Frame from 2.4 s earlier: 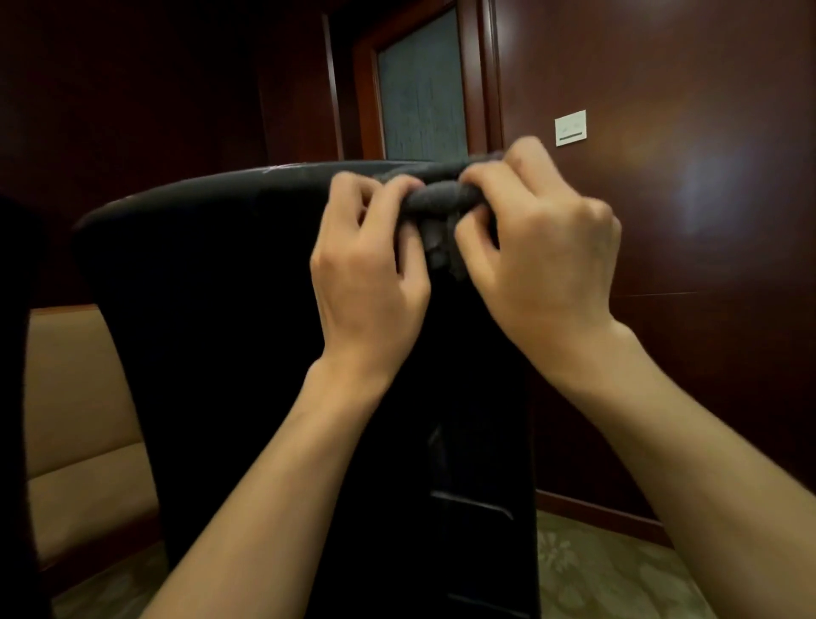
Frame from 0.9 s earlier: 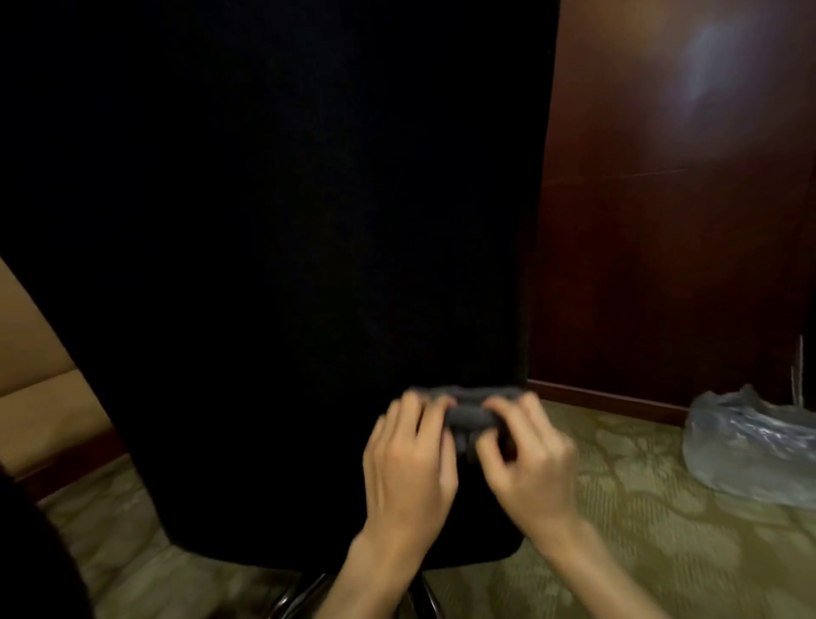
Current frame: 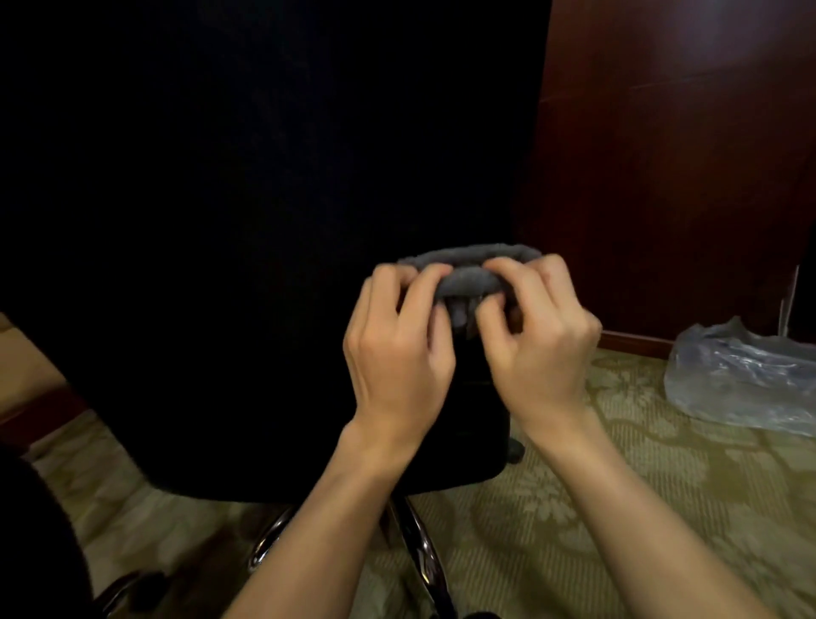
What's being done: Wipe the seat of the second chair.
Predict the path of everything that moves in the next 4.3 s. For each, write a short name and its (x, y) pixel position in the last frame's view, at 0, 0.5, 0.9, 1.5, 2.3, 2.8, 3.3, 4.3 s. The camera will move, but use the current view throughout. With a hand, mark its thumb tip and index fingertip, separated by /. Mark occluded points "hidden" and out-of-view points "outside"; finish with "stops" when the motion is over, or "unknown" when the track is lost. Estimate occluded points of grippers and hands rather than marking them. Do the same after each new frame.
gray cleaning cloth: (468, 277) (471, 379) (491, 432) (504, 455) (369, 400) (329, 479) (178, 414) (205, 421)
black swivel chair with chalk marks: (293, 306) (293, 306) (293, 306) (293, 306) (333, 343) (315, 352) (312, 347) (259, 336)
left hand: (426, 297)/(429, 267) (442, 397)/(444, 369) (469, 452)/(469, 428) (484, 476)/(486, 455) (340, 423)/(342, 398) (311, 492)/(314, 473) (166, 427)/(170, 400) (198, 441)/(201, 413)
right hand: (497, 286)/(493, 262) (492, 386)/(487, 365) (503, 437)/(506, 415) (513, 461)/(513, 442) (389, 402)/(385, 385) (344, 480)/(345, 464) (183, 426)/(202, 425) (229, 443)/(233, 428)

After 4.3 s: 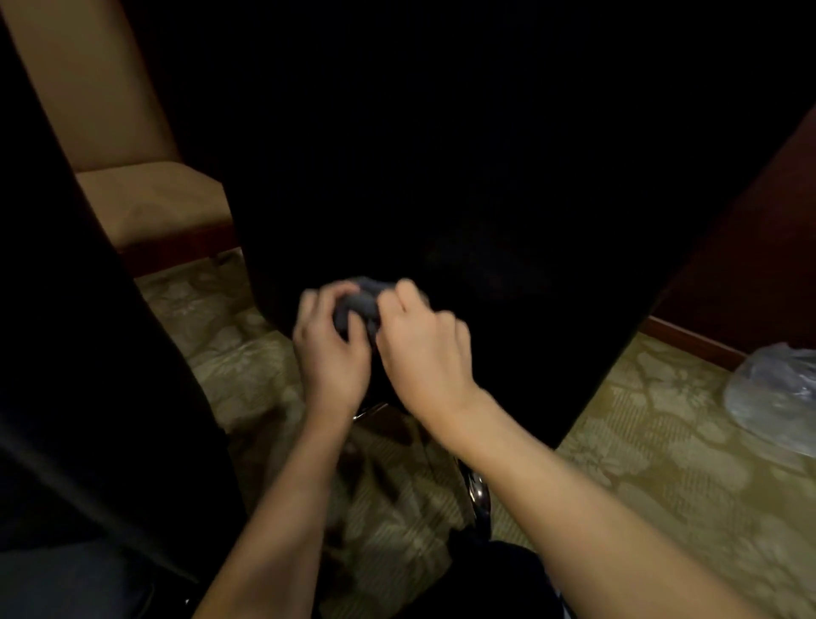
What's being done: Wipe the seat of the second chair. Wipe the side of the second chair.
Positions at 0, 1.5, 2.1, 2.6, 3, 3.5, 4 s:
gray cleaning cloth: (362, 303) (463, 458) (444, 434) (429, 399) (453, 393) (417, 390) (391, 386)
black swivel chair with chalk marks: (446, 230) (469, 287) (473, 304) (474, 293) stops
left hand: (348, 320)/(355, 294) (441, 471)/(438, 447) (430, 464)/(425, 437) (422, 415)/(414, 404) (447, 417)/(441, 399) (404, 415)/(395, 393) (376, 410)/(368, 391)
right hand: (383, 330)/(393, 316) (484, 471)/(482, 450) (474, 453)/(466, 431) (443, 406)/(444, 397) (480, 401)/(476, 387) (445, 396)/(444, 387) (411, 402)/(416, 385)

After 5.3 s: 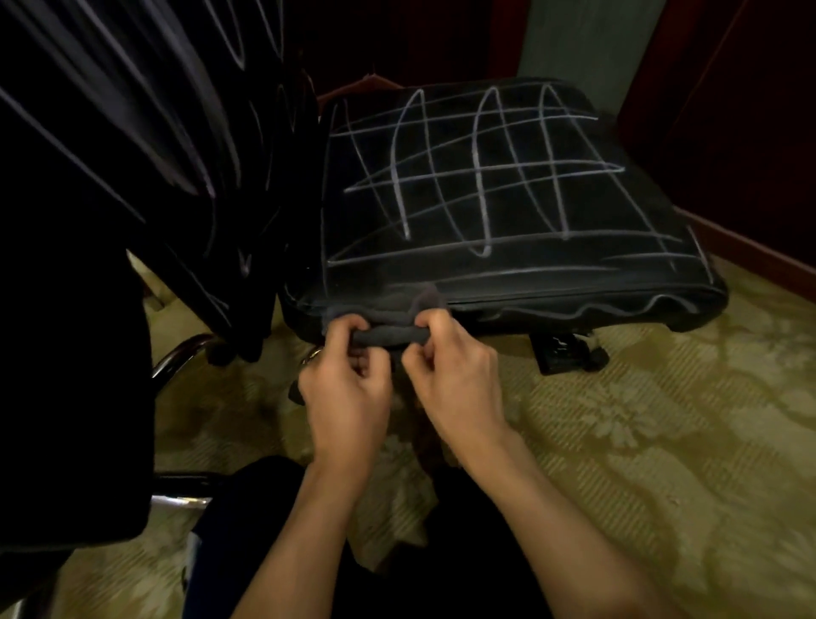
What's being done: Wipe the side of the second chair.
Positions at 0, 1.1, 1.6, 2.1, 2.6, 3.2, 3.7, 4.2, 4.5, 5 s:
gray cleaning cloth: (386, 323) (440, 317) (471, 323) (516, 317) (418, 322) (472, 325) (577, 326) (670, 342) (661, 343) (558, 396)
black swivel chair with chalk marks: (459, 204) (464, 201) (431, 204) (432, 202) (451, 197) (446, 197) (460, 200) (479, 198) (484, 199) (485, 216)
left hand: (372, 346)/(369, 325) (424, 342)/(421, 318) (451, 353)/(447, 325) (493, 345)/(489, 321) (401, 350)/(398, 330) (449, 344)/(450, 330) (551, 353)/(552, 341) (643, 369)/(645, 353) (637, 369)/(640, 353) (521, 423)/(527, 402)
right hand: (411, 349)/(419, 324) (467, 335)/(475, 314) (490, 338)/(505, 312) (537, 332)/(556, 311) (439, 345)/(451, 327) (485, 346)/(499, 335) (581, 352)/(600, 338) (684, 367)/(704, 352) (670, 361)/(689, 346) (585, 435)/(589, 409)

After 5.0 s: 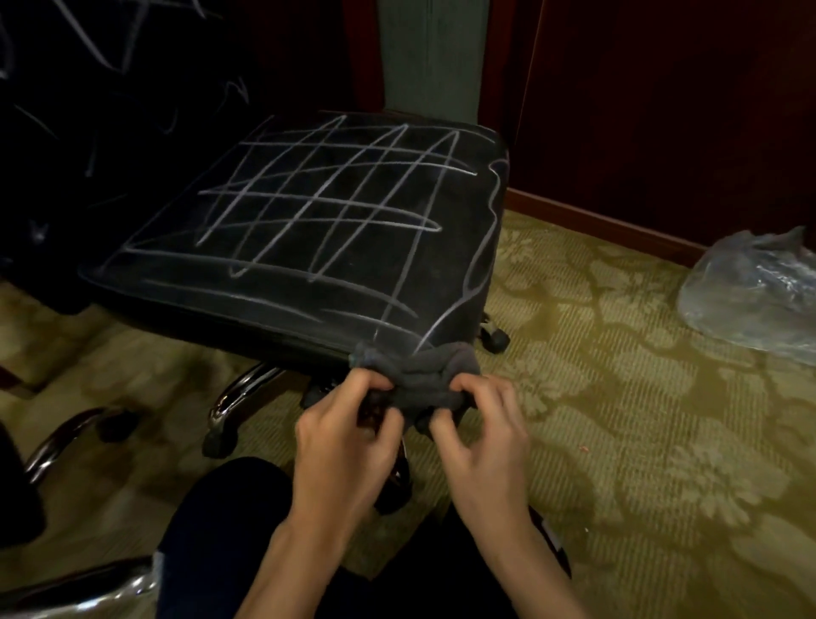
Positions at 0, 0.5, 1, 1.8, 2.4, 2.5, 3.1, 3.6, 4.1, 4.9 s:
gray cleaning cloth: (417, 378) (358, 408) (333, 429) (408, 342) (428, 334) (402, 351) (419, 342) (447, 321) (376, 367) (467, 325)
black swivel chair with chalk marks: (312, 230) (304, 237) (306, 236) (302, 231) (297, 228) (293, 228) (310, 220) (315, 220) (321, 233) (314, 235)
left hand: (392, 412)/(388, 390) (337, 437)/(340, 401) (299, 475)/(308, 430) (400, 328)/(395, 319) (423, 342)/(420, 325) (396, 359)/(395, 339) (412, 346)/(410, 333) (436, 322)/(435, 308) (373, 355)/(374, 341) (452, 325)/(450, 304)
right hand: (443, 406)/(447, 382) (375, 436)/(383, 414) (347, 465)/(357, 446) (415, 359)/(424, 352) (425, 362)/(431, 359) (395, 386)/(402, 389) (412, 373)/(417, 373) (437, 343)/(442, 338) (373, 388)/(378, 381) (459, 347)/(472, 339)

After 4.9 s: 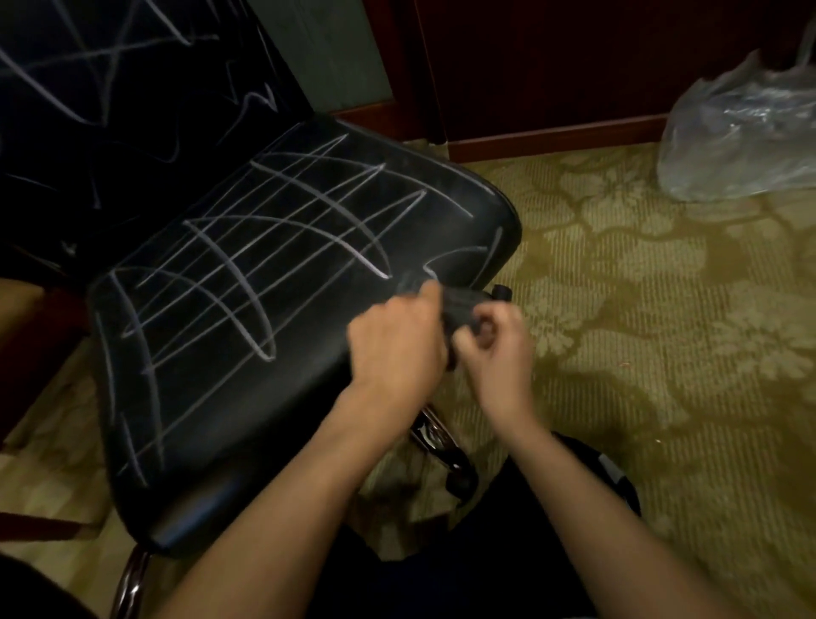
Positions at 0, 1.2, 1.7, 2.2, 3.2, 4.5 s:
gray cleaning cloth: (456, 308) (468, 280) (453, 250) (317, 441) (282, 411) (312, 389)
black swivel chair with chalk marks: (268, 287) (254, 282) (253, 280) (176, 318) (181, 306) (205, 299)
left hand: (440, 316)/(430, 295) (449, 282)/(442, 264) (432, 254)/(426, 240) (291, 486)/(282, 462) (248, 413)/(246, 398) (274, 397)/(277, 376)
right hand: (459, 331)/(468, 317) (472, 292)/(483, 285) (462, 271)/(469, 262) (354, 444)/(360, 418) (282, 399)/(295, 376) (335, 377)/(334, 358)

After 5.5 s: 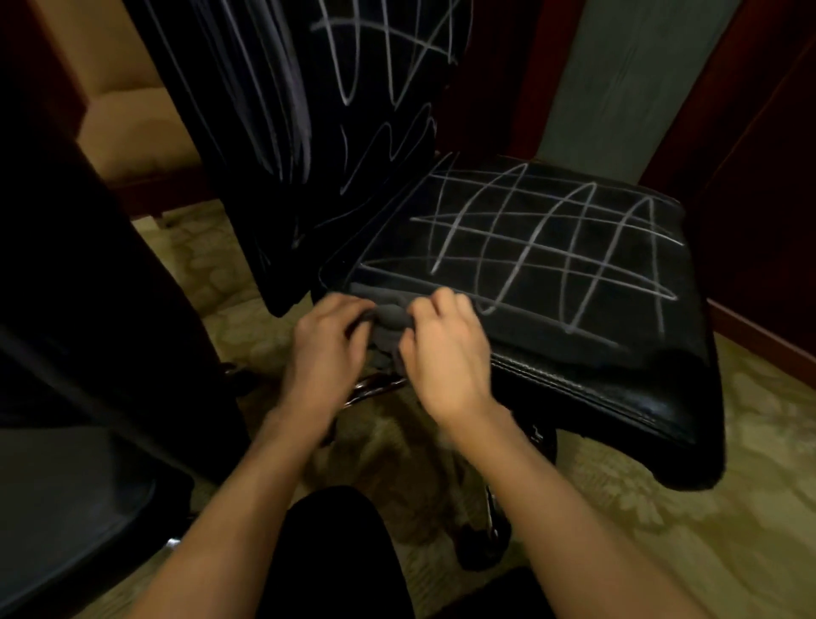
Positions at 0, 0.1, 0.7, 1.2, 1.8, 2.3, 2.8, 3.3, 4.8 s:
gray cleaning cloth: (388, 324) (375, 317) (644, 397) (678, 332) (682, 279) (668, 307) (684, 292) (725, 265) (700, 255)
black swivel chair with chalk marks: (510, 262) (506, 265) (526, 252) (553, 238) (561, 222) (561, 214) (558, 206) (553, 209) (568, 208)
left hand: (359, 326)/(367, 309) (351, 320)/(356, 303) (632, 373)/(630, 370) (670, 304)/(670, 301) (665, 262)/(667, 259) (649, 284)/(646, 286) (673, 278)/(671, 270) (713, 244)/(719, 242) (691, 239)/(696, 235)
right hand: (411, 336)/(415, 320) (398, 330)/(402, 313) (659, 405)/(666, 390) (690, 337)/(694, 325) (702, 278)/(694, 278) (696, 303)/(682, 308) (705, 287)/(698, 296) (721, 278)/(723, 269) (712, 257)/(708, 254)

